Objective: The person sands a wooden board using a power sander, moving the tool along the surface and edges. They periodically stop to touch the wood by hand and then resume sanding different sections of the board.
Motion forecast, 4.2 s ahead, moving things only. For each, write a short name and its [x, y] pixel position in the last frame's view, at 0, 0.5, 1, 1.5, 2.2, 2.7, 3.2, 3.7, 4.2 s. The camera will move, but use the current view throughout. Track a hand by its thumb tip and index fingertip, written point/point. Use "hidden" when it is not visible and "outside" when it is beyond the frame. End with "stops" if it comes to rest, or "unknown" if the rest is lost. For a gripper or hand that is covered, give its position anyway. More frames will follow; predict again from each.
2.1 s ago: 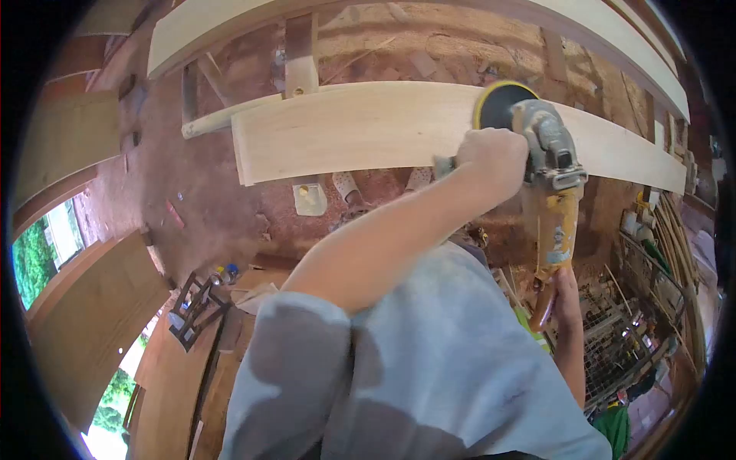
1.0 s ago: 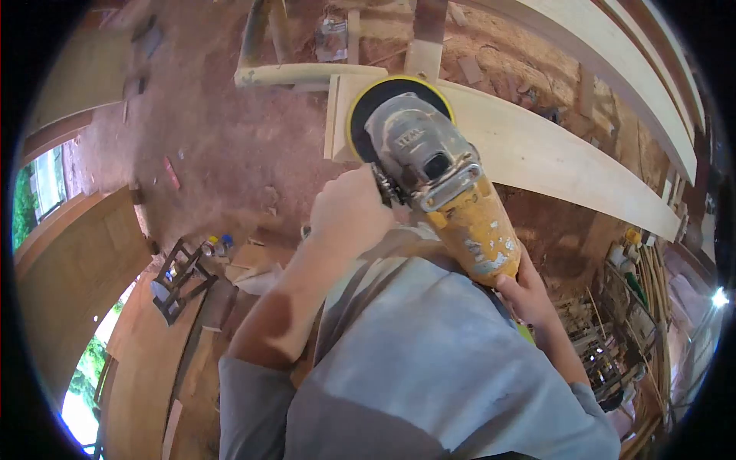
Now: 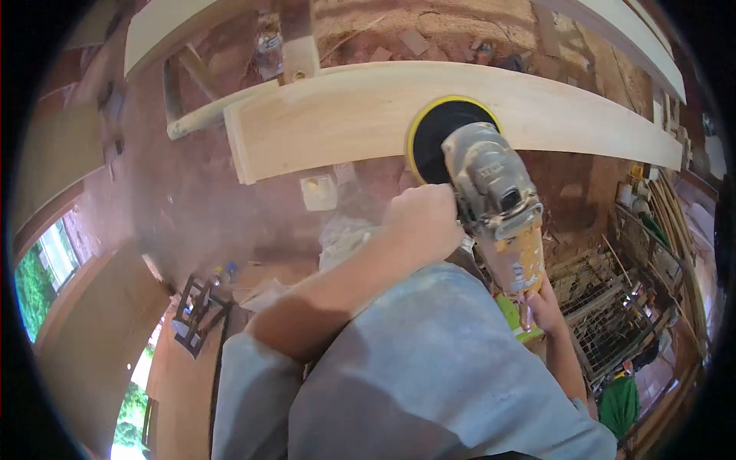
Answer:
yellow power sander: [506, 216] [561, 194] [375, 175] [433, 171] [294, 161] [318, 139] [307, 144] [345, 128] [305, 187]
left hand: [446, 221]/[439, 211] [514, 188]/[513, 180] [313, 216]/[306, 206] [362, 217]/[357, 206] [247, 196]/[246, 190] [264, 165]/[260, 161] [251, 168]/[247, 168] [279, 153]/[276, 149] [268, 220]/[262, 211]
right hand: [526, 291]/[523, 259] [558, 269]/[546, 256] [458, 250]/[460, 202] [507, 242]/[503, 199] [379, 221]/[399, 173] [411, 213]/[419, 167] [399, 218]/[404, 168] [438, 208]/[433, 176] [398, 252]/[400, 202]

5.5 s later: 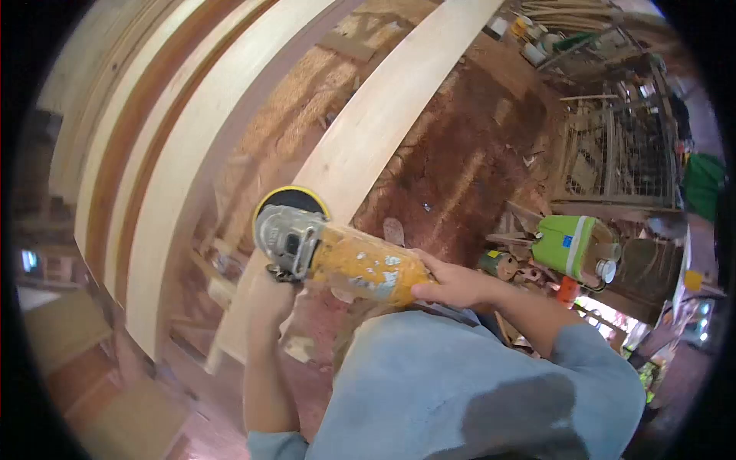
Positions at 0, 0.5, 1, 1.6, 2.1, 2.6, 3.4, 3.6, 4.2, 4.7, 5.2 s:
yellow power sander: [331, 253] [441, 90] [433, 157] [337, 238] [346, 199] [366, 225] [355, 285] [355, 287] [361, 285] [365, 279] [364, 287]
long flat wooden board: [351, 155] [351, 155] [351, 155] [351, 155] [351, 155] [351, 155] [340, 147] [320, 134] [317, 119] [328, 105] [385, 99]
left hand: [296, 273]/[289, 255] [385, 85]/[376, 86] [386, 157]/[381, 155] [302, 267]/[305, 235] [314, 244]/[311, 227] [362, 282]/[355, 288] [400, 320]/[402, 329] [403, 326]/[403, 336] [409, 312]/[406, 325] [404, 321]/[405, 332] [377, 337]/[374, 341]
right hand: [413, 289]/[406, 252] [489, 122]/[475, 132] [486, 200]/[471, 194] [393, 260]/[409, 240] [406, 206]/[404, 203] [404, 138]/[394, 165] [390, 61]/[387, 63] [360, 54]/[363, 58] [335, 62]/[344, 40] [378, 62]/[377, 67] [446, 77]/[446, 86]

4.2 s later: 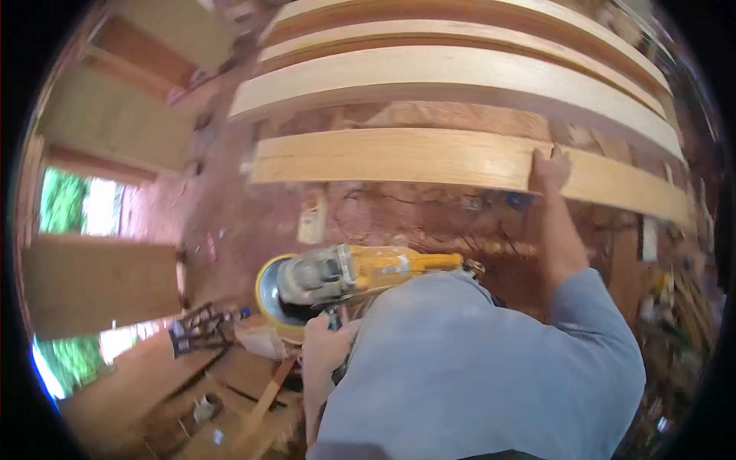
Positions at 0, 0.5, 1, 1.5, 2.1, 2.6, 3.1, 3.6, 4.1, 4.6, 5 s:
yellow power sander: [357, 271] [364, 272] [358, 275] [363, 273] [364, 267] [364, 272] [415, 271] [353, 231] [281, 222] [296, 218] [393, 237]
long flat wooden board: [483, 160] [513, 170] [542, 221] [539, 215] [540, 212] [490, 214] stops
left hand: [351, 321]/[340, 323] [342, 321]/[333, 326] [320, 305]/[315, 304] [327, 309]/[323, 307] [323, 298]/[322, 290] [335, 317]/[328, 313] [335, 327]/[328, 314] [298, 259]/[298, 247] [250, 243]/[249, 239] [257, 235]/[255, 231] [307, 255]/[301, 251]
right hand: [535, 147]/[558, 142] [558, 184]/[554, 185] [577, 251]/[570, 256] [546, 239]/[538, 230] [581, 240]/[568, 232] [449, 310]/[446, 289] [448, 335]/[439, 311] [417, 325]/[416, 308] [316, 262]/[333, 254] [334, 265]/[354, 250] [450, 311]/[457, 295]

